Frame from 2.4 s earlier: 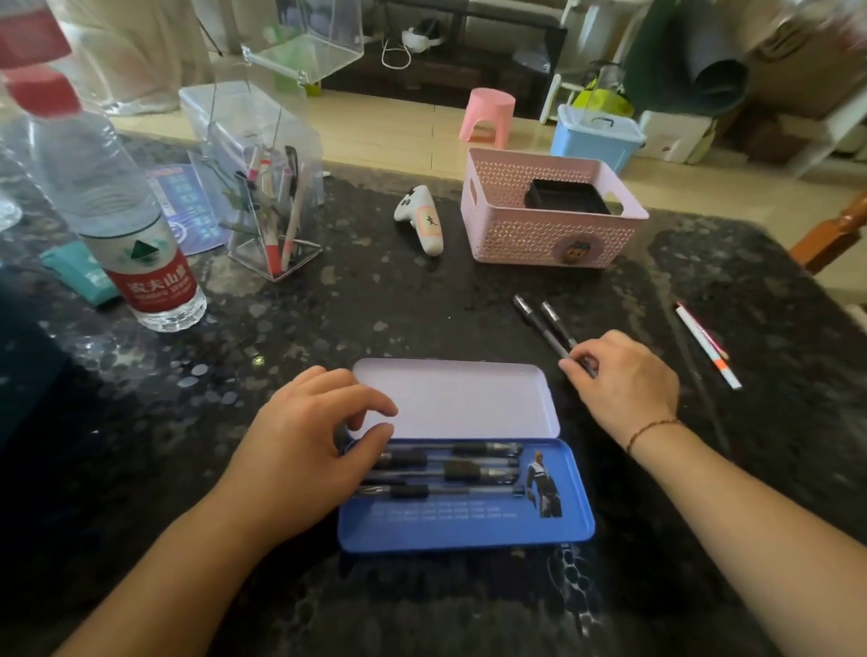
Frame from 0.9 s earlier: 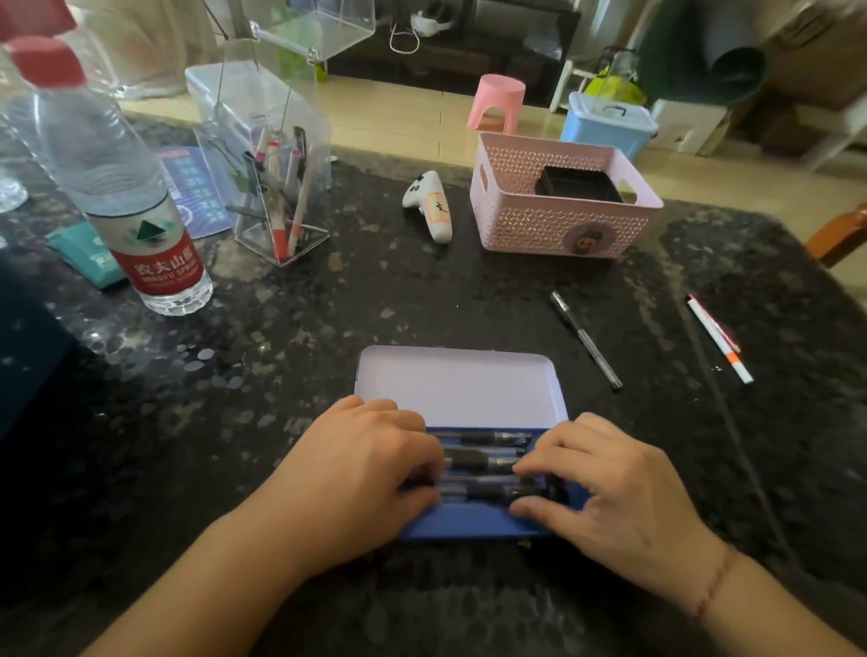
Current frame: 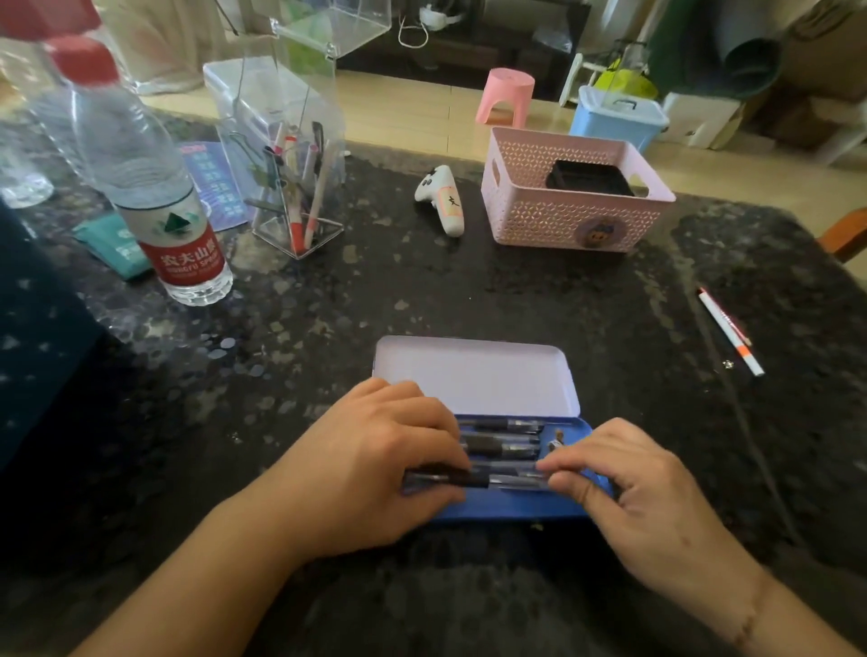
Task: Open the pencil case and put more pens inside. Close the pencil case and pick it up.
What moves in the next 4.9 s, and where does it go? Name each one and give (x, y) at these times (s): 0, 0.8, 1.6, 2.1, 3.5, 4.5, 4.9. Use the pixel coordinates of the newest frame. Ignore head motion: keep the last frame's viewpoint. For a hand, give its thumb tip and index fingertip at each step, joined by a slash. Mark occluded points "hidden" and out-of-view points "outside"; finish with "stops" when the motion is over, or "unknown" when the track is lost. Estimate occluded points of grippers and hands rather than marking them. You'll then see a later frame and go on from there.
black gel pen: (474, 478) (469, 493) (472, 491) (456, 493) (456, 493) hidden hidden
white pen with orange band: (732, 333) (732, 333) (722, 312) (481, 506) hidden hidden hidden
red pencil: (730, 320) (730, 320) (730, 320) (730, 320) (458, 504) hidden hidden
left hand: (465, 497)/(471, 473) (441, 504)/(436, 491) (447, 507)/(437, 485) (406, 428)/(411, 413) (370, 335)/(393, 343) (464, 496)/(445, 394) (522, 535)/(485, 395)
right hand: (550, 469)/(535, 463) (532, 481)/(539, 479) (737, 344)/(742, 349) (541, 508)/(533, 492) (500, 504)/(494, 481) (588, 476)/(586, 441) (498, 471)/(496, 418)

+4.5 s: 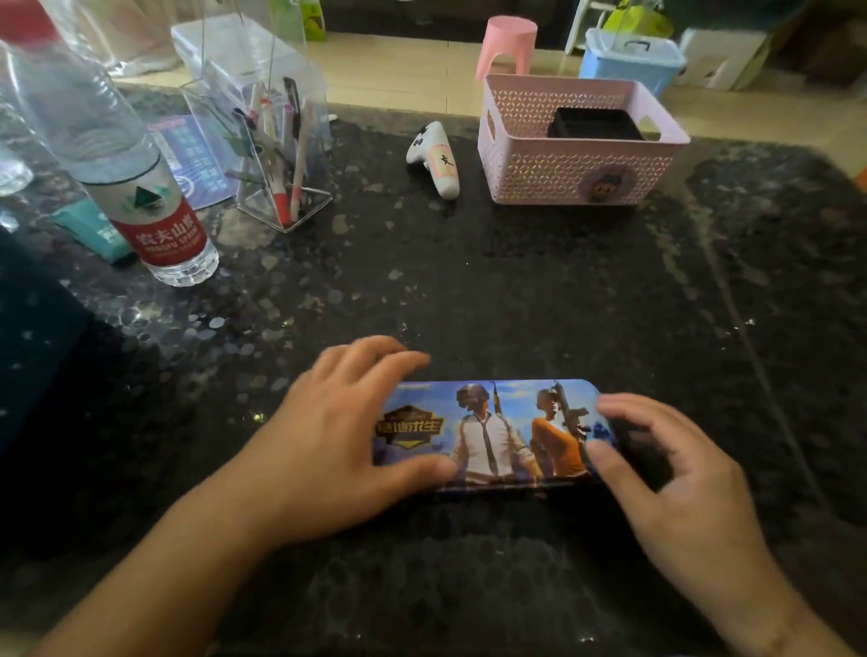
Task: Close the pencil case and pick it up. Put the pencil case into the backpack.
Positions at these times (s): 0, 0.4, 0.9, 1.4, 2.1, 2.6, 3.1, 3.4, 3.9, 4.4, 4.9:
blue tin pencil case: (485, 433) (484, 429) (489, 434) (513, 280) hidden hidden hidden hidden hidden hidden hidden
left hand: (455, 468)/(436, 363) (522, 505)/(481, 363) (411, 519)/(356, 393) (403, 310)/(421, 277) unknown
right hand: (590, 442)/(589, 406) (495, 441)/(494, 386) (557, 452)/(574, 389) (597, 302)/(621, 246) unknown

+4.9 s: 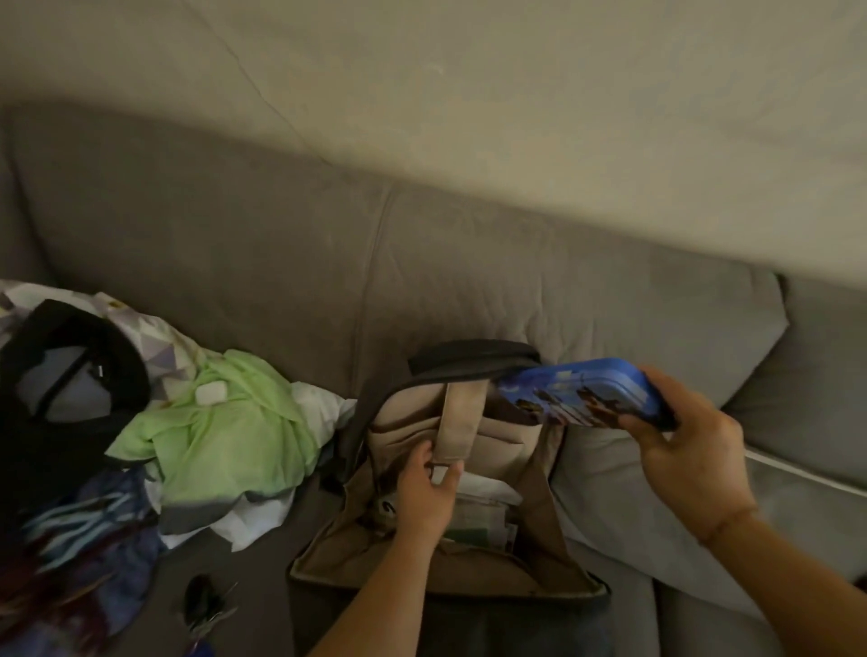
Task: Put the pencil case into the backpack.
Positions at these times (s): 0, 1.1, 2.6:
blue tin pencil case: (583, 394) (564, 413) hidden
left hand: (459, 462)/(432, 442) (417, 428)/(461, 366) (410, 450)/(428, 418)
right hand: (624, 422)/(642, 372) (596, 438)/(587, 389) (461, 480)/(455, 472)

